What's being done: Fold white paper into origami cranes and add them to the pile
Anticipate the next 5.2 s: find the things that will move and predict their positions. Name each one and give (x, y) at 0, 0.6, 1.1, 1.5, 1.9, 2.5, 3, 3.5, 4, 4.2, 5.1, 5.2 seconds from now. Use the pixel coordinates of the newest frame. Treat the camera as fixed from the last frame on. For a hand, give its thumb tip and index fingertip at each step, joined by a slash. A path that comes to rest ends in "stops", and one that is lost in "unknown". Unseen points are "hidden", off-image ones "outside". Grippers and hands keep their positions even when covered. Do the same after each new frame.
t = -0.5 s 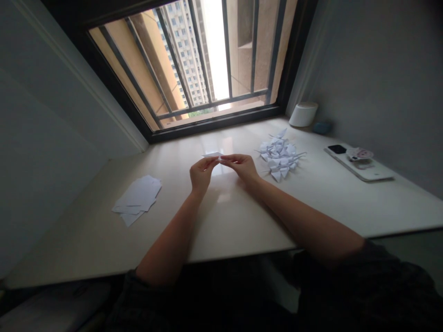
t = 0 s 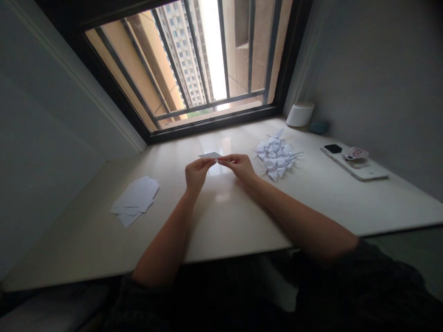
left hand: (216, 162)/(215, 159) (214, 162)/(213, 159) (216, 163)/(215, 159) (213, 161)/(213, 158) (211, 160)/(210, 157) (211, 159)/(209, 156) (211, 160)/(210, 156) (210, 159)/(209, 156) (211, 158)/(206, 151) (211, 159)/(196, 145) (210, 157)/(199, 149) (209, 157)/(197, 149)

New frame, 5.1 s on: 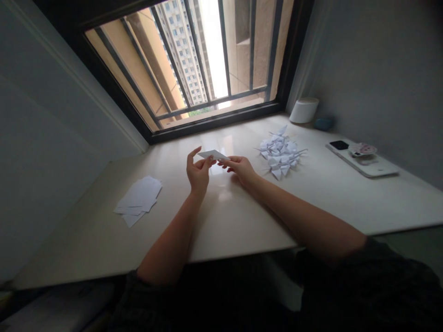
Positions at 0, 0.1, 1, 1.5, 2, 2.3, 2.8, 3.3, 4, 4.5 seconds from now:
left hand: (213, 156)/(201, 148) (212, 156)/(200, 148) (213, 157)/(202, 149) (218, 161)/(205, 150) (207, 156)/(197, 152) (211, 159)/(200, 151) (217, 161)/(207, 151) (220, 167)/(213, 151) (213, 160)/(214, 156) (218, 160)/(217, 157)
right hand: (220, 160)/(219, 163) (220, 160)/(218, 163) (221, 158)/(219, 163) (221, 162)/(222, 164) (222, 159)/(223, 162) (220, 164)/(219, 161) (219, 163)/(222, 168) (220, 163)/(223, 156) (220, 161)/(220, 152) (221, 158)/(220, 157)

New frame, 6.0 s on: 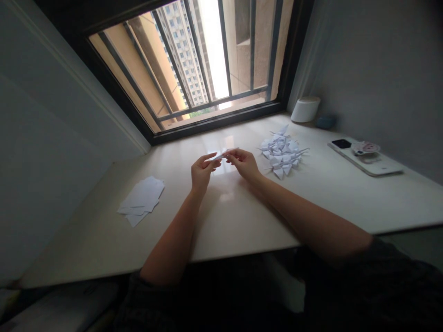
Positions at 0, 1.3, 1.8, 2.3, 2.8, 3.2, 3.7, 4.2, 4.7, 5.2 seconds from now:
partly folded white paper crane: (221, 155) (225, 154) (225, 154) (226, 152) (226, 153) (226, 152) (227, 153) (227, 155) (228, 155) (231, 152)
left hand: (220, 160)/(217, 155) (221, 161)/(219, 156) (221, 160)/(218, 155) (220, 159)/(219, 154) (220, 159)/(218, 150) (223, 161)/(219, 155) (222, 159)/(220, 155) (225, 161)/(221, 157) (223, 161)/(220, 157) (228, 163)/(226, 160)
right hand: (225, 155)/(224, 156) (225, 157)/(224, 156) (225, 156)/(226, 155) (226, 155)/(227, 154) (227, 153)/(228, 153) (226, 156)/(227, 154) (227, 154)/(228, 153) (225, 157)/(238, 158) (224, 157)/(239, 158) (232, 152)/(241, 155)

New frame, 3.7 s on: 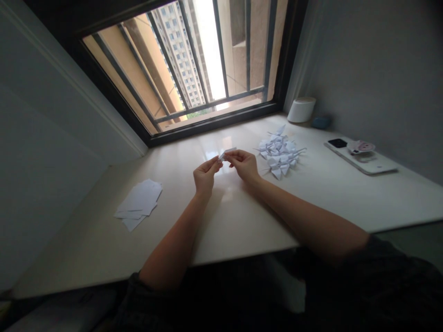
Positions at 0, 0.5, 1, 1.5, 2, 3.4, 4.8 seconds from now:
partly folded white paper crane: (225, 154) (225, 156) (225, 156) (228, 153) (227, 155) (228, 158) (214, 159)
left hand: (220, 161)/(218, 157) (223, 163)/(219, 159) (221, 163)/(218, 159) (226, 164)/(224, 161) (226, 164)/(227, 167) (225, 164)/(228, 166) (214, 159)/(216, 163)
right hand: (225, 156)/(226, 155) (223, 159)/(236, 159) (222, 159)/(237, 159) (230, 154)/(239, 156) (228, 156)/(237, 156) (230, 155)/(233, 151) (219, 165)/(222, 160)

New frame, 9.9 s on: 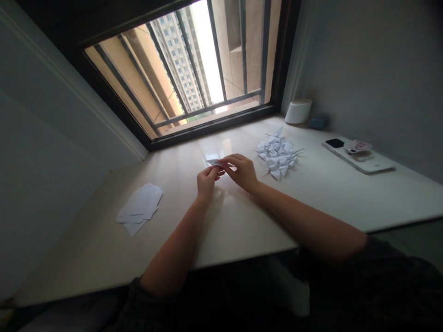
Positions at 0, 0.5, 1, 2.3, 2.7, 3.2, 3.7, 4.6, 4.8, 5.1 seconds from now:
right hand: (223, 165)/(218, 163) (222, 165)/(221, 164) (220, 164)/(221, 164) (218, 164)/(220, 164) (221, 165)/(221, 168) (218, 167)/(219, 169) (218, 168)/(221, 173) (220, 172)/(214, 166) stops

